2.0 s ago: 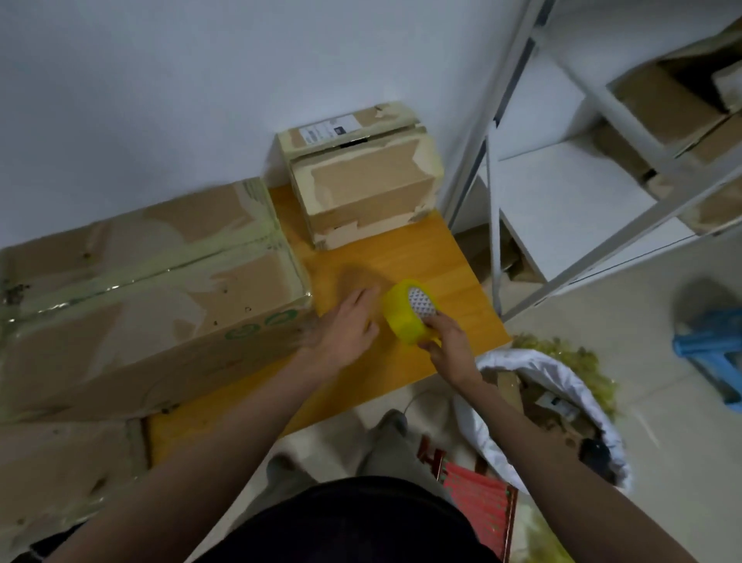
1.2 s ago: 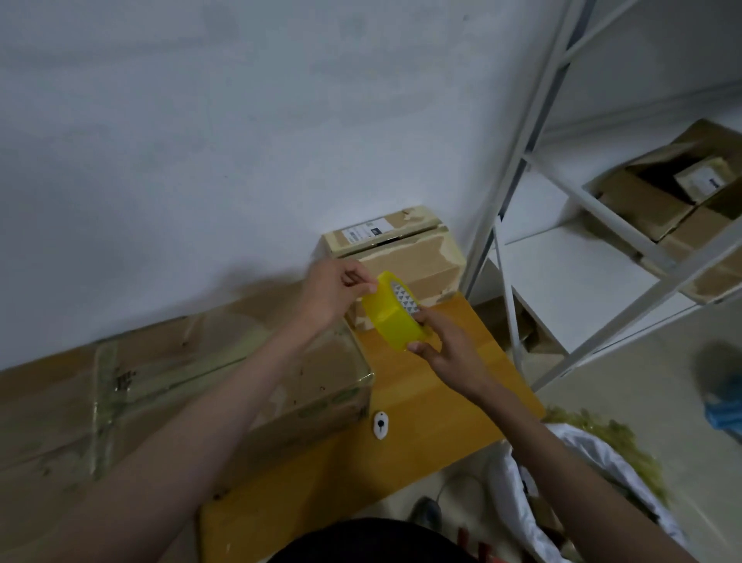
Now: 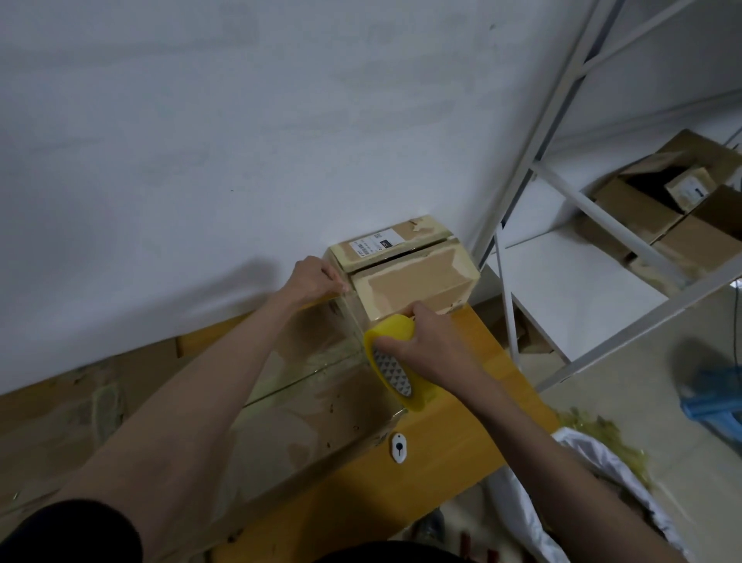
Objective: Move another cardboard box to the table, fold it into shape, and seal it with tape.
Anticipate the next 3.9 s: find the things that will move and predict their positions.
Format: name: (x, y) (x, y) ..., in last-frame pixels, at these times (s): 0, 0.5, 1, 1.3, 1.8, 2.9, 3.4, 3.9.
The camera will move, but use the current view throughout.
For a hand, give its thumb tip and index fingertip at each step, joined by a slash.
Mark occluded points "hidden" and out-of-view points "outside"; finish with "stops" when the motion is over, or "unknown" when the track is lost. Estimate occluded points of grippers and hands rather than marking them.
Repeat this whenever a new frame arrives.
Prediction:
yellow tape roll: (395, 360) (394, 359) (398, 364) (406, 361) (422, 417) (444, 463) (424, 464) (411, 457)
left hand: (348, 292)/(340, 289) (349, 299)/(339, 292) (344, 319)/(353, 299) (342, 328)/(350, 300) (351, 347)/(358, 308) (378, 430)/(386, 352) (382, 424)/(404, 378) (381, 431)/(401, 385)
right hand: (373, 336)/(397, 315) (371, 336)/(395, 320) (381, 345)/(403, 320) (406, 372)/(428, 343) (407, 396)/(429, 386) (431, 447)/(452, 437) (415, 471)/(439, 449) (440, 436)/(426, 440)

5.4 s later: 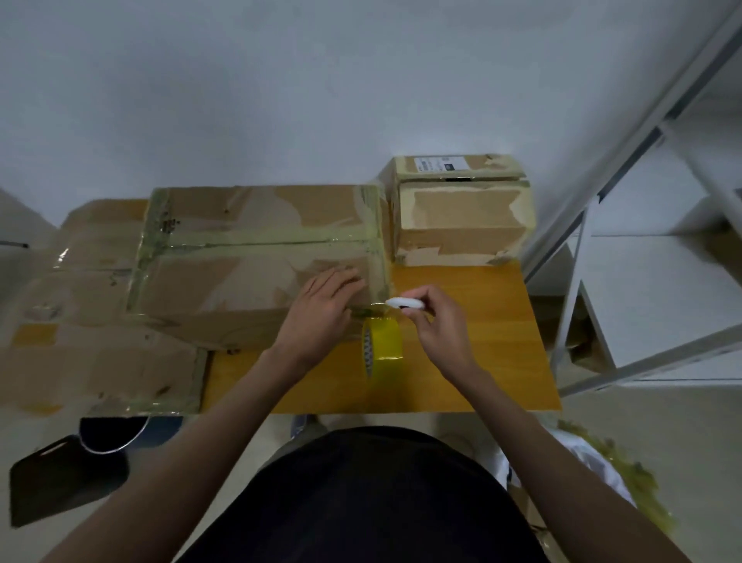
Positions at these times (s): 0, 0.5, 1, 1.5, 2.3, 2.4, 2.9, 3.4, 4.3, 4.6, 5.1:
yellow tape roll: (383, 349) (383, 349) (385, 338) (389, 341) (390, 340) (390, 339) (390, 332) (389, 334) (382, 349) (409, 361) (447, 361)
small white oval cutter: (405, 303) (387, 296) (393, 296) (393, 296) (398, 297) (402, 295) (437, 343) (428, 362) stops
left hand: (345, 309)/(360, 279) (344, 304)/(351, 283) (385, 330)/(347, 291) (385, 331)/(345, 292) (386, 327)/(346, 291) (387, 327)/(347, 290) (389, 319)/(346, 281) (386, 318)/(344, 282) (383, 323)/(360, 291) (400, 327)/(401, 325) (441, 326)/(443, 329)
right hand: (406, 305)/(404, 301) (389, 298)/(391, 298) (387, 299)/(400, 295) (391, 304)/(400, 298) (406, 297)/(399, 300) (414, 296)/(406, 298) (440, 339)/(441, 332) (427, 337)/(428, 332) (390, 315)/(387, 315) (406, 322)/(408, 325) (450, 339)/(454, 328)

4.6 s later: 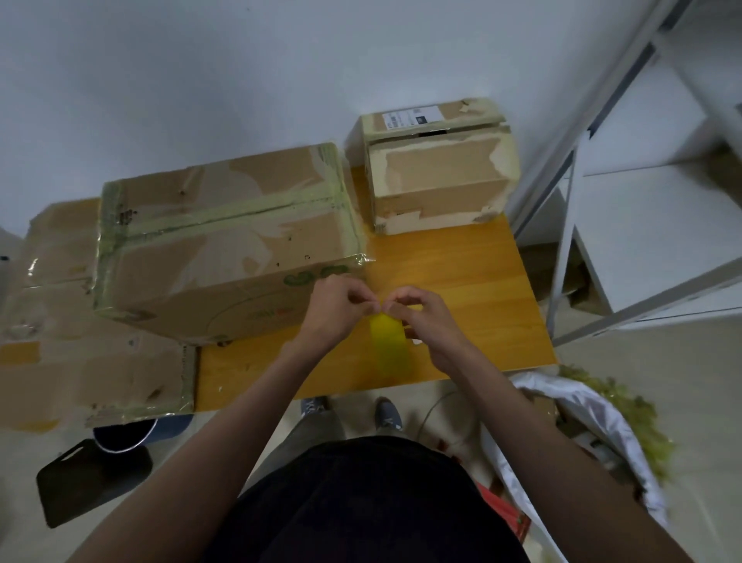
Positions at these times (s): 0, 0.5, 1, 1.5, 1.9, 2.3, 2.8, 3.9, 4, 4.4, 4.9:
yellow tape roll: (391, 340) (427, 335) (437, 319) (461, 306) (481, 314) stops
left hand: (378, 306)/(378, 305) (421, 300)/(422, 304) (440, 287)/(434, 284) (441, 284)/(441, 248) (400, 266)/(406, 228) (363, 259)/(364, 217) (360, 250)/(361, 223) (352, 253)/(360, 212) (359, 254)/(361, 207) (338, 207)/(331, 171) (341, 176)/(330, 138)
right hand: (383, 301)/(385, 304) (431, 313)/(434, 301) (449, 307)/(455, 308) (463, 301)/(481, 276) (467, 322)/(463, 298) (435, 278)/(435, 256) (364, 242)/(371, 240) (359, 238)/(343, 252) (361, 226)/(348, 242) (356, 206)/(345, 211) (343, 152)/(344, 153)

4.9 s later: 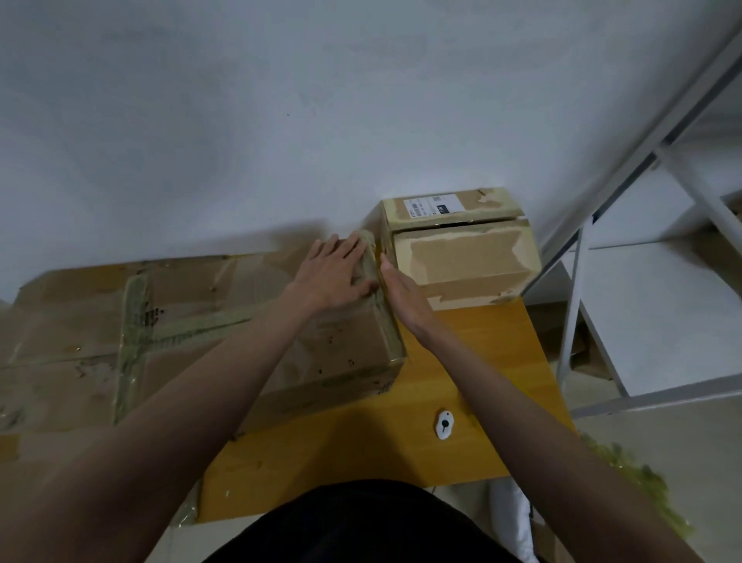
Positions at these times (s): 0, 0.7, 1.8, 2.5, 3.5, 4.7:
large cardboard box with green print: (264, 337) (264, 337) (265, 339) (277, 342) (293, 340) (261, 303)
left hand: (376, 279)/(363, 237) (374, 283)/(366, 240) (325, 277)/(317, 239) (164, 307)/(127, 276) (192, 412)/(170, 401) (194, 261)/(128, 210)
right hand: (384, 261)/(380, 254) (368, 245)/(361, 267) (360, 273)/(371, 248) (362, 263)/(365, 248) (395, 354)/(416, 333) (347, 243)/(373, 200)

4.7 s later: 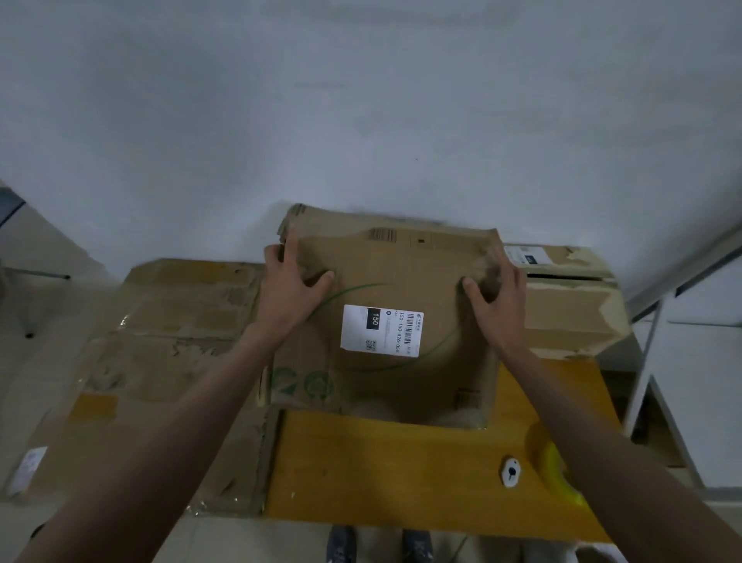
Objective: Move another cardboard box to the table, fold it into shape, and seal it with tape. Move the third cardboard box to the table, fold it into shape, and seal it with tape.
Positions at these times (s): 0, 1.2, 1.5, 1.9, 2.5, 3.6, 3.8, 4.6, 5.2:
large cardboard box with green print: (383, 319) (375, 364) (375, 360) (376, 361) (376, 313) (389, 278) (400, 276) stops
left hand: (333, 272)/(292, 221) (296, 351)/(279, 299) (310, 359)/(304, 304) (309, 413)/(294, 327) (330, 348)/(305, 276) (343, 265)/(327, 231) (312, 275)/(301, 237) (99, 345)/(95, 317) (126, 360)/(132, 334)
right hand: (467, 278)/(497, 244) (461, 373)/(479, 343) (460, 376)/(476, 343) (455, 381)/(477, 355) (449, 315)/(470, 292) (457, 266)/(467, 238) (414, 262)/(420, 224) (210, 314)/(214, 283) (233, 355)/(242, 331)

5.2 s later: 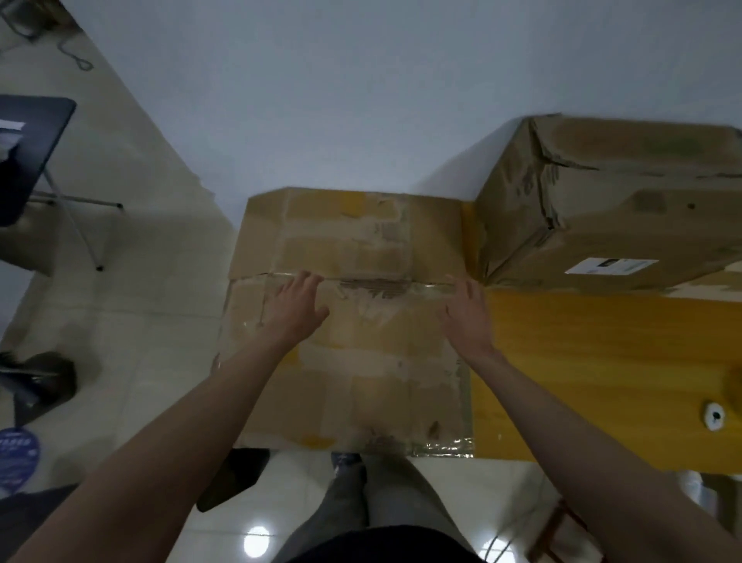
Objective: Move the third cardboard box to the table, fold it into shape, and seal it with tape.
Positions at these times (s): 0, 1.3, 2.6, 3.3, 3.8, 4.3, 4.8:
worn cardboard box with orange tape patches: (348, 323) (352, 312) (365, 342) (189, 388) (242, 231) (364, 378) (326, 431)
left hand: (327, 308)/(321, 279) (379, 302)/(377, 264) (438, 238)/(440, 238) outside unknown
right hand: (448, 304)/(450, 276) (457, 277)/(466, 274) (426, 301)/(430, 286) (415, 182)/(435, 95) unknown

